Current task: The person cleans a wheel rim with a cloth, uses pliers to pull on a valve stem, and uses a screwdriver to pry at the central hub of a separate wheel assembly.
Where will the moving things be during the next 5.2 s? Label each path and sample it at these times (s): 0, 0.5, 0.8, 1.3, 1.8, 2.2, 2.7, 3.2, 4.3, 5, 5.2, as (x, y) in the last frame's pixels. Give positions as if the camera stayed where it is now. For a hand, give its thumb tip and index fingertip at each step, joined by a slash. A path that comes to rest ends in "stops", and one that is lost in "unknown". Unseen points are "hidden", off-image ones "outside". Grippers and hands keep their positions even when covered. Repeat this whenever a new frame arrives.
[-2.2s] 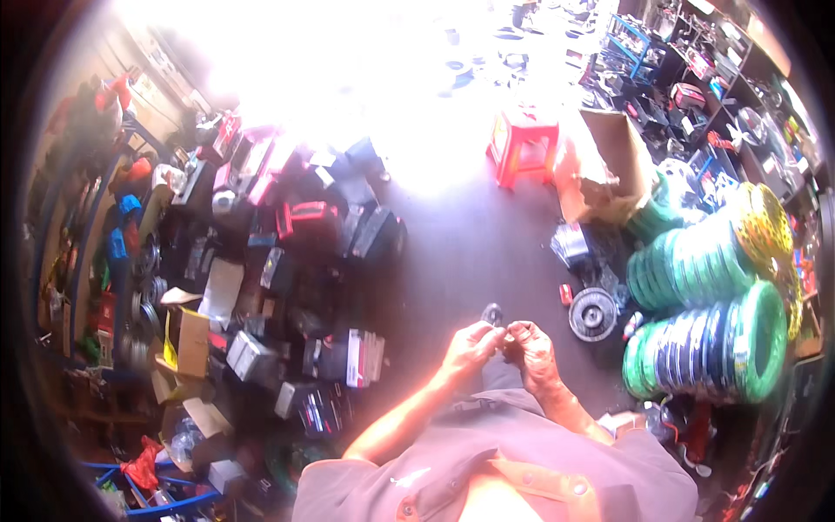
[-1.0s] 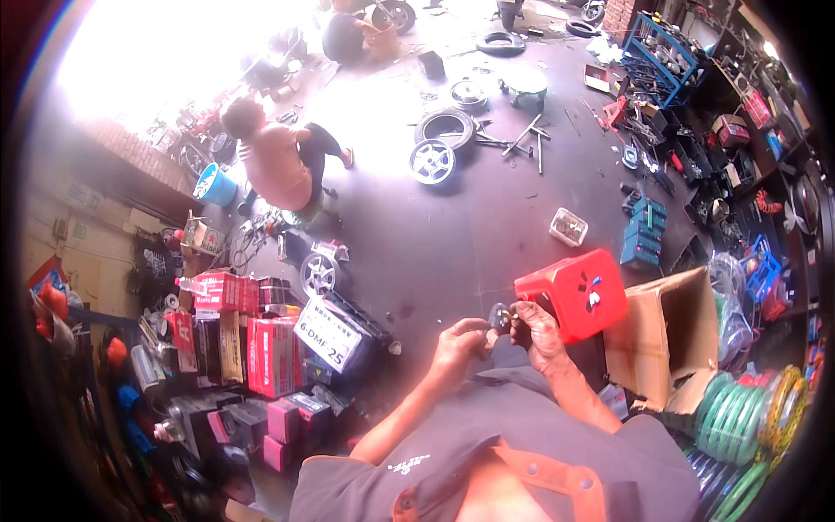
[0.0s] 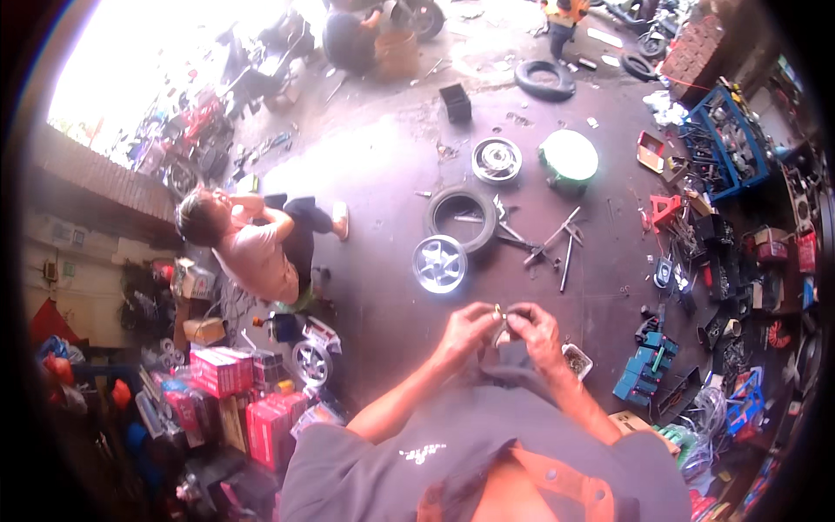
brass tire valve stem with black rubber base: (501, 316) (386, 235) (329, 198) (338, 109) (347, 69) (357, 59) (375, 79) (390, 79) (363, 6) (350, 25) (342, 27)
left hand: (498, 313)/(499, 312) (388, 243)/(393, 244) (330, 202)/(340, 209) (335, 109)/(344, 114) (346, 68)/(349, 73) (357, 58)/(358, 62) (375, 77)/(375, 80) (389, 78)/(389, 80) (364, 5)/(366, 8) (349, 24)/(346, 25) (343, 26)/(342, 28)
right hand: (515, 313)/(510, 309) (393, 230)/(387, 220) (337, 196)/(331, 187) (376, 113)/(384, 112) (395, 44)/(397, 46) (401, 43)/(402, 45) (406, 60)/(405, 63) (414, 87)/(415, 92) (368, 3)/(362, 3) (349, 25)/(349, 29) (343, 24)/(339, 29)

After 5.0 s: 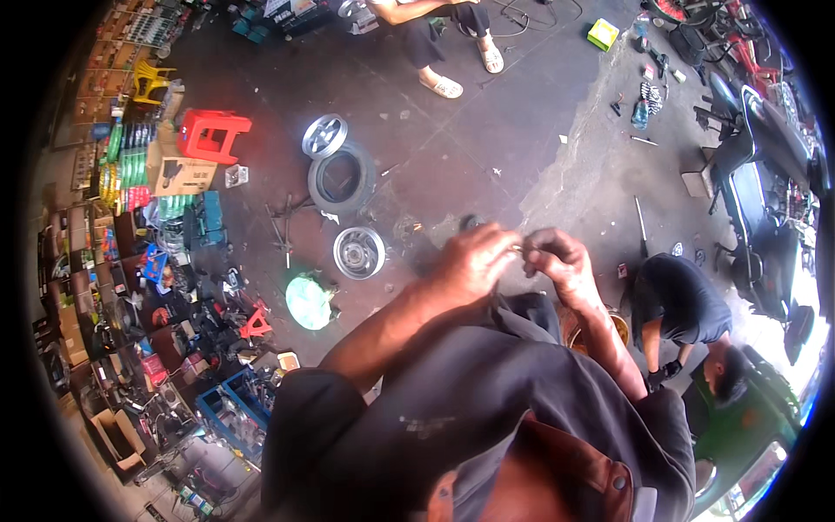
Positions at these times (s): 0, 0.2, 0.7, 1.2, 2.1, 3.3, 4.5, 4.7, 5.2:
brass tire valve stem with black rubber base: (521, 248) (473, 205) (411, 220) (332, 275) hidden (209, 202) (225, 247) (227, 249) (219, 245)
left hand: (514, 247)/(517, 236) (465, 207)/(465, 198) (401, 227)/(394, 210) (339, 288)/(334, 278) (227, 241)/(232, 241) (203, 206)/(209, 211) (225, 247)/(232, 247) (222, 256)/(227, 254) (212, 251)/(223, 246)
right hand: (536, 252)/(532, 244) (492, 220)/(488, 200) (431, 216)/(420, 207) (333, 266)/(322, 262) (242, 222)/(220, 215) (213, 220)/(207, 203) (233, 264)/(234, 251) (238, 274)/(235, 258) (226, 275)/(223, 257)

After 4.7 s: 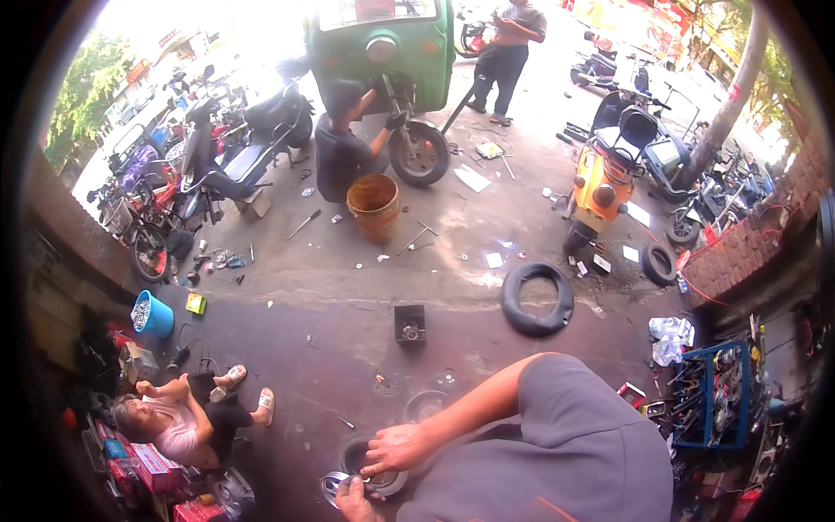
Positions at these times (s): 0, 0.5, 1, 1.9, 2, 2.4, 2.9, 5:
brass tire valve stem with black rubber base: (359, 480) (361, 493) (365, 500) (373, 507) (380, 502) (394, 490) (386, 505) (411, 517)
silver five-spoke wheel rim: (334, 488) (334, 488) (334, 488) (334, 488) (334, 488) (334, 488) (334, 488) (410, 445)
silver wheel rim with drum hub: (428, 410) (428, 410) (428, 410) (428, 410) (428, 410) (428, 410) (424, 413) (362, 400)
left hand: (373, 488)/(368, 482) (374, 504)/(361, 488) (353, 499)/(361, 497) (363, 513)/(368, 511) (371, 506)/(375, 505) (391, 494)/(391, 494) (385, 512)/(383, 508) outside/(412, 521)
right hand: (390, 465)/(365, 468) (396, 479)/(364, 481) (400, 479)/(363, 479) (423, 458)/(398, 450) (430, 443)/(410, 430) (467, 413)/(480, 419) (452, 400)/(458, 402) (397, 444)/(396, 440)

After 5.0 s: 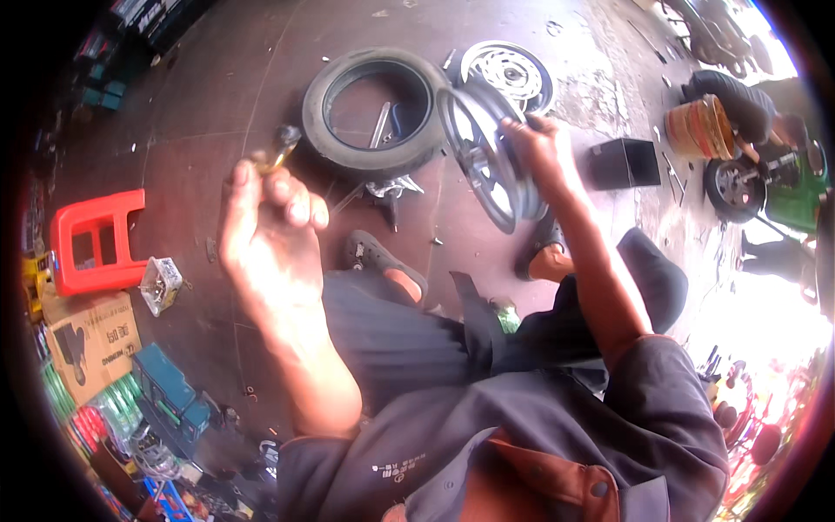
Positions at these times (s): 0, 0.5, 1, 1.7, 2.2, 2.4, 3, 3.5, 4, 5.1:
brass tire valve stem with black rubber base: (280, 149) (383, 154) (464, 190) (463, 193) (465, 189) (466, 189) hidden hidden hidden hidden
silver five-spoke wheel rim: (489, 154) (471, 213) (473, 213) (476, 218) (479, 219) (479, 217) (478, 224) (470, 219) stops
left hand: (236, 170)/(263, 152) (358, 142)/(373, 147) (461, 174)/(465, 181) (459, 187)/(461, 186) (463, 186)/(465, 183) (464, 186)/(466, 182) (455, 185)/(455, 185) (462, 188)/(461, 187) (463, 191)/(463, 188) (464, 196)/(465, 196)
right hand: (506, 118)/(504, 120) (481, 198)/(474, 196) (487, 198)/(480, 188) (483, 200)/(481, 181) (491, 201)/(486, 185) (487, 201)/(483, 189) (489, 187)/(484, 178) (497, 199)/(487, 193) (494, 200)/(478, 188) (480, 195)/(479, 189)

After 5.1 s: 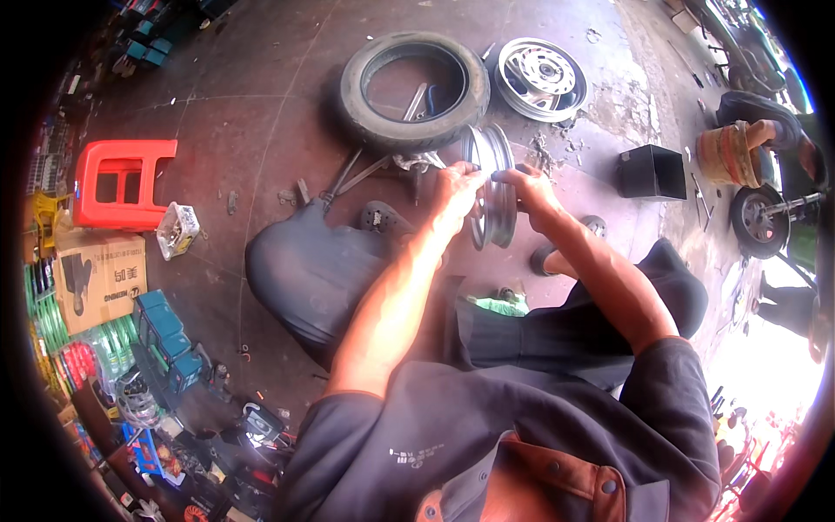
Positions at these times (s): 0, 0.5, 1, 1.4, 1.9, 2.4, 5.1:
silver five-spoke wheel rim: (492, 187) (490, 188) (492, 185) (474, 178) (482, 182) (482, 181) (508, 193)
left hand: (486, 169)/(487, 170) (487, 180)/(490, 180) (462, 170)/(465, 172) (433, 192)/(429, 186) (430, 99)/(429, 92) (415, 163)/(414, 165) (562, 205)/(562, 200)
right hand: (502, 170)/(502, 167) (503, 180)/(502, 175) (503, 171)/(507, 170) (492, 175)/(503, 176) (485, 173)/(489, 163) (477, 175)/(477, 153) (544, 238)/(546, 234)

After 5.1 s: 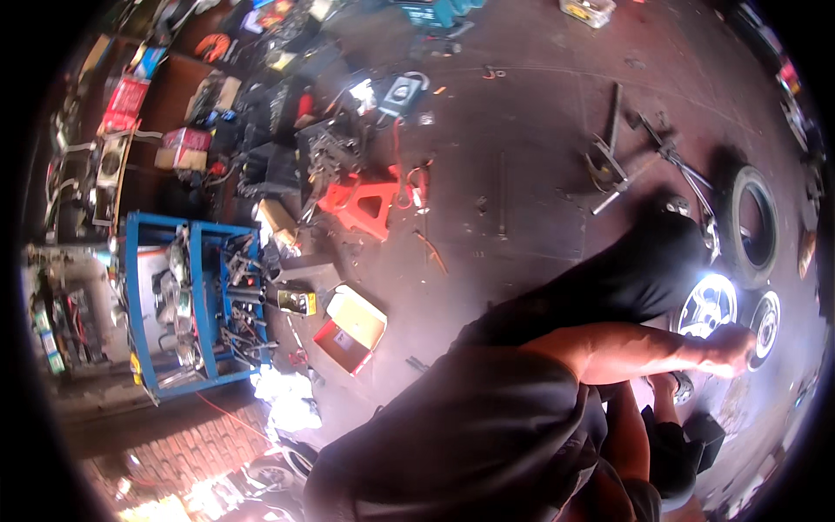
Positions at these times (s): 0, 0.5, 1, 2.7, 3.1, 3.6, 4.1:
left hand: (742, 350)/(743, 349) (668, 251)/(666, 241) (445, 256)/(439, 255) unknown
right hand: (661, 356)/(659, 358) (666, 314)/(667, 314) (690, 298)/(690, 296) (770, 362)/(777, 355) (732, 384)/(738, 376) (716, 354)/(719, 349) (720, 348)/(724, 345)

